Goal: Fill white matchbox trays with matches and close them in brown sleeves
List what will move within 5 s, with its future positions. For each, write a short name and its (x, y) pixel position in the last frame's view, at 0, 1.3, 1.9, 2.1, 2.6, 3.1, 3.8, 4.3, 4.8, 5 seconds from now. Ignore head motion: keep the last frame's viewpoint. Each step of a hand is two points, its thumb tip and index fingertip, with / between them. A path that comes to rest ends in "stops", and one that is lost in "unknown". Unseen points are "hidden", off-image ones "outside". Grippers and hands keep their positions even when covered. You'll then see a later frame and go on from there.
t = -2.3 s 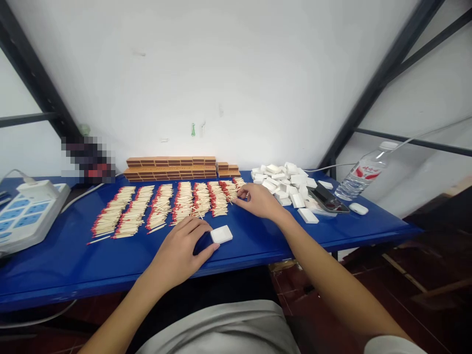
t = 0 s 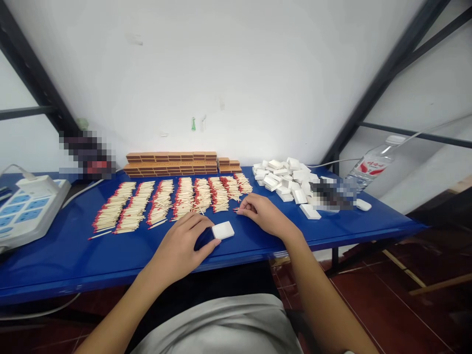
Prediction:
small bunch of red-tipped matches: (241, 211) (227, 224) hidden hidden hidden hidden hidden hidden hidden hidden
small bunch of red-tipped matches: hidden hidden (243, 209) (243, 209) (242, 209) (243, 210) (223, 232) (227, 237) stops
right hand: (238, 211)/(243, 213) (232, 218)/(235, 219) (247, 203)/(244, 207) (251, 203)/(248, 205) (247, 205)/(247, 211) (243, 208)/(245, 210) (225, 227)/(227, 231) (241, 199)/(248, 204) stops

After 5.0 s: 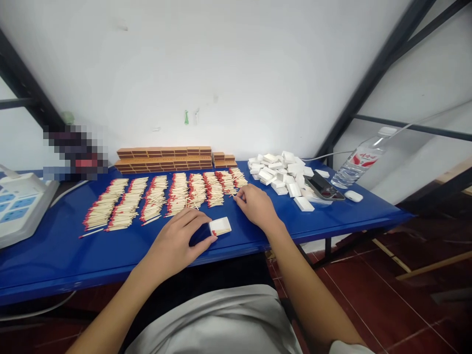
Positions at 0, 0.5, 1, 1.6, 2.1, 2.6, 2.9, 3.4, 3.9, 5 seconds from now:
red-tipped match: hidden hidden (236, 199) (234, 200) (235, 202) (234, 202) (234, 203) (228, 211) hidden hidden
right hand: (237, 197)/(240, 201) (237, 195)/(239, 198) (238, 198)/(241, 201) (237, 199)/(240, 202) (244, 202)/(247, 206) (241, 202)/(243, 205) (239, 202)/(241, 205) (235, 206)/(238, 212) (227, 208)/(230, 214) (239, 198)/(242, 203)

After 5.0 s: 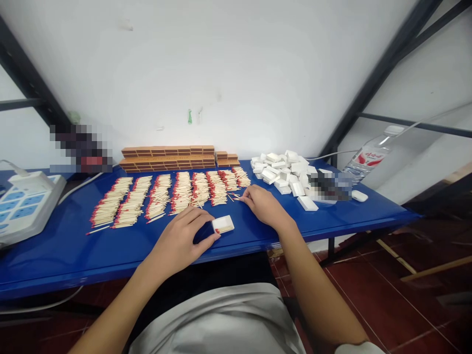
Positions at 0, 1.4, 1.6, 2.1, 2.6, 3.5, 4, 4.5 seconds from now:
red-tipped match: (240, 200) (237, 210) (230, 216) hidden hidden hidden hidden hidden
red-tipped match: (235, 195) (235, 195) (235, 195) (238, 197) (240, 199) (232, 209) hidden hidden
right hand: (242, 197)/(245, 202) (239, 208)/(244, 212) (233, 213)/(239, 218) (233, 202)/(239, 204) (242, 198)/(247, 203) (237, 207)/(241, 212) (230, 201)/(233, 205) (235, 196)/(239, 201)

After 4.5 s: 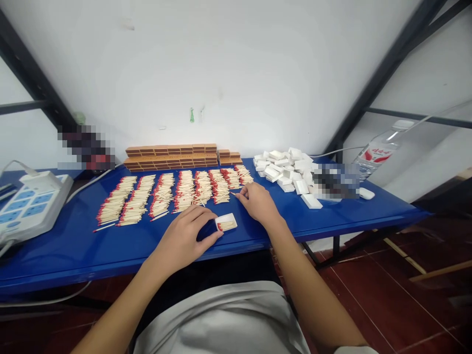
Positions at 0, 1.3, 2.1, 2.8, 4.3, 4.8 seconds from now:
red-tipped match: (235, 194) (225, 220) hidden hidden hidden hidden
right hand: (237, 194)/(242, 199) (231, 200)/(234, 205) (239, 188)/(243, 192) (238, 195)/(243, 199) (242, 187)/(243, 189) (241, 187)/(243, 190)

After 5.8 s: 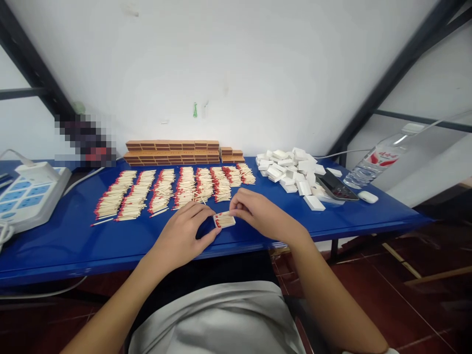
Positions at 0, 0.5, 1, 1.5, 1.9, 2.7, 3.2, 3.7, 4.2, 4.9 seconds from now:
red-tipped match: hidden hidden (236, 188) (237, 190) (225, 219) hidden hidden hidden hidden hidden
red-tipped match: hidden hidden hidden hidden hidden hidden (237, 189) (233, 208) (223, 219) hidden
right hand: (232, 209)/(235, 214) (240, 189)/(240, 191) (238, 187)/(237, 189) (240, 187)/(243, 191) (233, 215)/(234, 220) (241, 187)/(241, 191) (240, 188)/(242, 191) (239, 205)/(240, 210) (226, 218)/(226, 222) (246, 192)/(246, 196)

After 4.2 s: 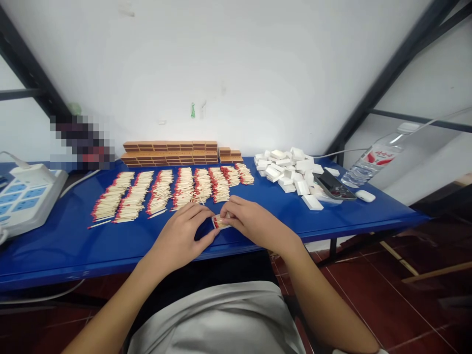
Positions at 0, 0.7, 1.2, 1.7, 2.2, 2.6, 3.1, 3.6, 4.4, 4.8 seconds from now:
red-tipped match: hidden hidden hidden (248, 186) (249, 187) (248, 186) (247, 189) (243, 199) stops
right hand: (225, 218)/(225, 222) (244, 192)/(244, 195) (253, 184)/(251, 185) (251, 186)/(254, 189) (251, 187)/(254, 189) (249, 186)/(252, 188) (247, 189)/(252, 193) (248, 197)/(250, 200) stops

